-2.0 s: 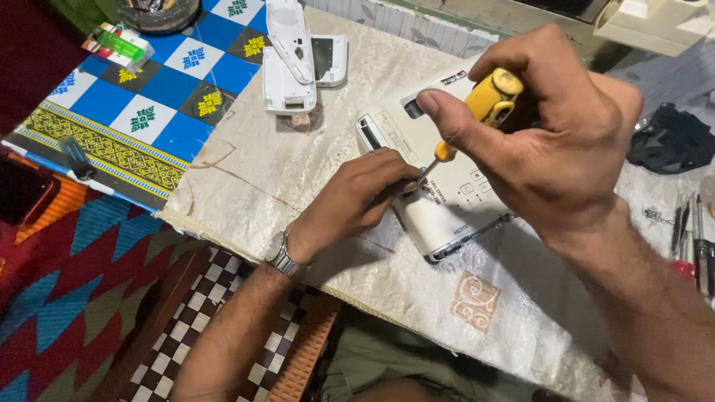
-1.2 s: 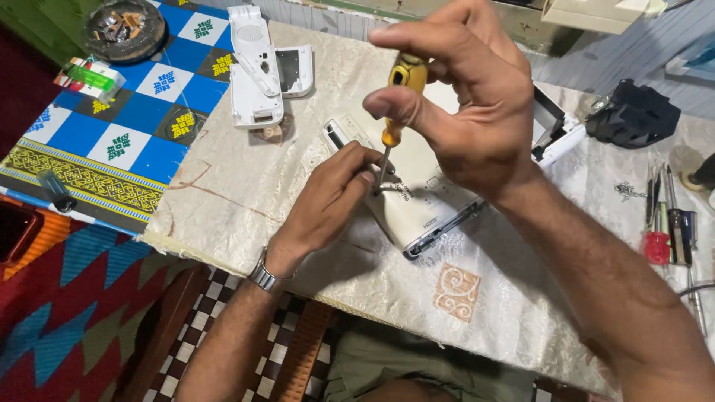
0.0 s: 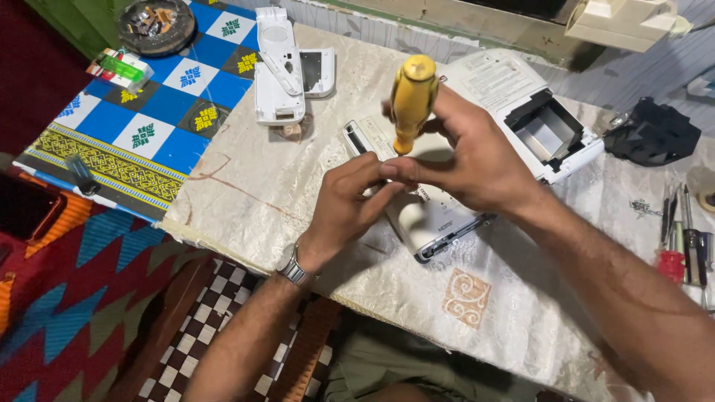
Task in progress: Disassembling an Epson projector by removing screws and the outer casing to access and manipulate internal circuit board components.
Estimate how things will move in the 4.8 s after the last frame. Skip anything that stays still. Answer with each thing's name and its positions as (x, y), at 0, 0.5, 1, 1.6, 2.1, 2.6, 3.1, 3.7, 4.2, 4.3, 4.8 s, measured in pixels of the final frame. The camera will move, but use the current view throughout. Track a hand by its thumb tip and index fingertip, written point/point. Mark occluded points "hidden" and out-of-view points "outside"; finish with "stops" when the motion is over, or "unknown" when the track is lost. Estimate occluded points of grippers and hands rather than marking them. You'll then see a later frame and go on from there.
yellow-handled screwdriver: (407, 125) (428, 121) (438, 106) (418, 122) (437, 106) (713, 62) outside outside (640, 205) (628, 210) (612, 222)
white Epson projector top cover: (447, 156) (447, 156) (447, 156) (447, 156) (447, 156) (447, 156) (447, 156) (447, 156) (447, 156) (447, 156) (468, 139)
projector base with green circuit board: (458, 233) (458, 233) (458, 233) (458, 233) (458, 233) (458, 233) (458, 233) (458, 233) (458, 233) (458, 233) (484, 213)
left hand: (402, 183)/(396, 173) (404, 190)/(403, 147) (376, 185)/(388, 177) (374, 194)/(377, 180) (381, 195)/(380, 182) (461, 169)/(441, 178) (631, 196)/(631, 197) (650, 162)/(671, 172) (448, 92)/(442, 92) (393, 117)/(385, 102) (395, 154)/(337, 136)
right hand: (387, 169)/(386, 105) (393, 167)/(387, 130) (406, 149)/(406, 72) (394, 165)/(384, 102) (404, 150)/(399, 80) (645, 68)/(655, 38) outside outside (618, 205)/(633, 221) (611, 211)/(626, 216) (632, 169)/(648, 170)

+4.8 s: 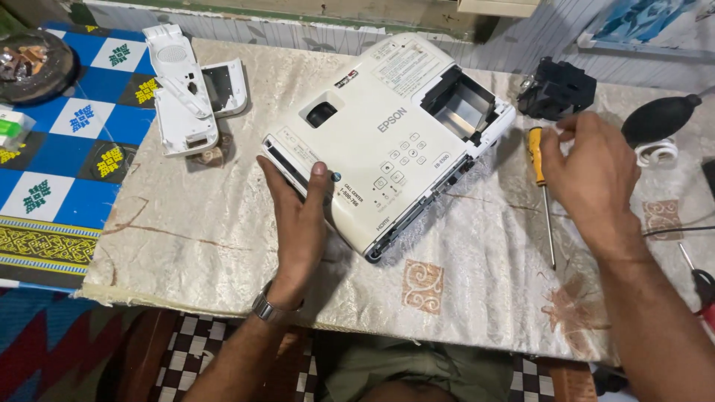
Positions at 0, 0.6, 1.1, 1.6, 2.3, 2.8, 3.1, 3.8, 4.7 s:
white Epson projector top cover: (385, 136) (388, 138) (381, 139) (376, 143) (372, 123) (370, 109) (366, 105) (363, 93) (362, 89)
projector base with green circuit board: (425, 201) (426, 204) (411, 212) (391, 221) (381, 178) stops
left hand: (318, 165)/(258, 155) (331, 169)/(264, 163) (319, 164)/(253, 148) (314, 153)/(251, 129) (291, 135)/(234, 105) (274, 122)/(230, 101) (224, 128)/(218, 106) (301, 221)/(296, 181) (307, 217)/(304, 175)
right hand: (549, 131)/(563, 128) (477, 88)/(477, 90) (478, 108)/(480, 103) (482, 144)/(488, 128) (481, 133)/(492, 110) (476, 166)/(483, 141) (490, 150)/(491, 128) (469, 139)/(481, 125) (468, 140)/(484, 120)

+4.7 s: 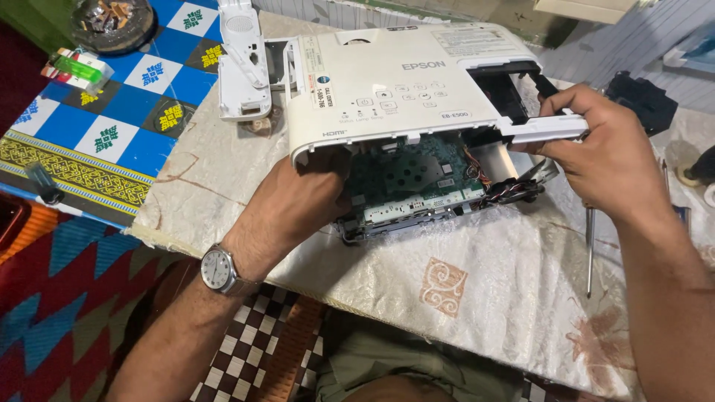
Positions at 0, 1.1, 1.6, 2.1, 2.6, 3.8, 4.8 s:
left hand: (341, 196)/(345, 154) (339, 199)/(349, 148) (333, 191)/(337, 160) (336, 206)/(335, 160) (323, 175)/(341, 162) (348, 207)/(345, 148) (313, 172)/(337, 142)

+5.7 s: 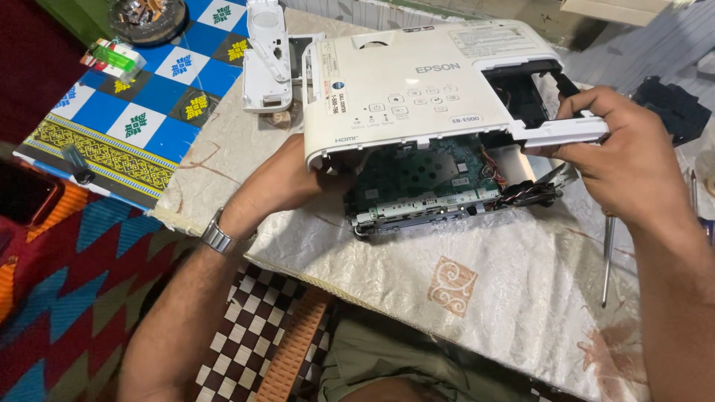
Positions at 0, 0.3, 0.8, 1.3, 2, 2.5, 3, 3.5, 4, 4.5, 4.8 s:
white Epson projector top cover: (430, 80) (430, 79) (433, 78) (431, 78) (431, 79) (431, 81) (429, 69) (405, 77) (325, 37) (270, 30) (267, 41)
left hand: (347, 184)/(351, 156) (353, 184)/(358, 149) (358, 192)/(366, 143) (359, 192)/(363, 148) (359, 197)/(363, 164) (330, 164)/(356, 137) (328, 158)/(333, 163) (268, 105)/(309, 109) (216, 62)/(242, 59) (191, 43)/(210, 38) (189, 54)/(207, 45)
right hand: (537, 147)/(557, 127) (545, 146)/(559, 127) (535, 146)/(563, 123) (530, 145)/(561, 122) (529, 145)/(560, 123) (531, 147)/(561, 123) (537, 141)/(561, 120) (517, 148)/(536, 128) (442, 109)/(446, 85) (351, 71)/(367, 62) (354, 60)/(372, 59)

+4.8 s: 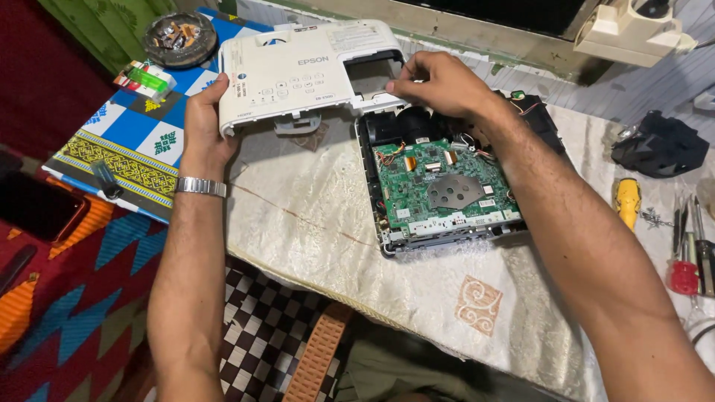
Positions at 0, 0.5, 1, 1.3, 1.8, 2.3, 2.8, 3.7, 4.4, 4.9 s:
white Epson projector top cover: (304, 69) (293, 68) (266, 78) (271, 94) (270, 91) (280, 94) (283, 99) stops
left hand: (227, 78)/(242, 71) (211, 91)/(223, 81) (226, 138)/(202, 107) (244, 167)/(214, 132) (262, 140)/(229, 121) (274, 139)/(247, 125) (286, 148)/(258, 134) (327, 159)/(306, 134) (366, 159)/(343, 133) (379, 144)/(357, 132)
right hand: (387, 89)/(403, 88) (387, 71)/(398, 66) (357, 32)/(372, 40) (342, 20)/(373, 35) (382, 24)/(385, 33) (398, 44)/(397, 51) (402, 57)/(399, 65) (487, 70)/(481, 73) (589, 102)/(589, 114) (584, 123)/(558, 141)

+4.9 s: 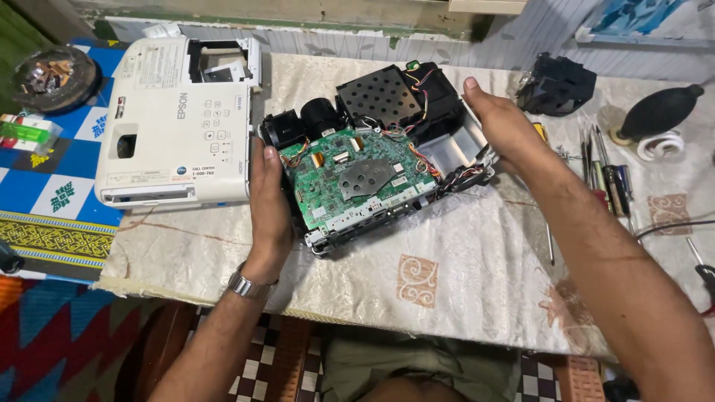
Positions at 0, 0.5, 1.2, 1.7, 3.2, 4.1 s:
projector base with green circuit board: (374, 159) (423, 162) (435, 165) (432, 161) stops
dark rectangular air filter: hidden hidden hidden hidden (293, 85) (282, 69)
left hand: (268, 149)/(256, 139) (309, 123)/(312, 111) (321, 113)/(332, 106) (331, 114)/(329, 117) (300, 94)/(294, 89) (316, 82)/(315, 99)
right hand: (476, 80)/(463, 102) (538, 108)/(503, 135) (555, 142)/(548, 128) (546, 147)/(538, 131) stops

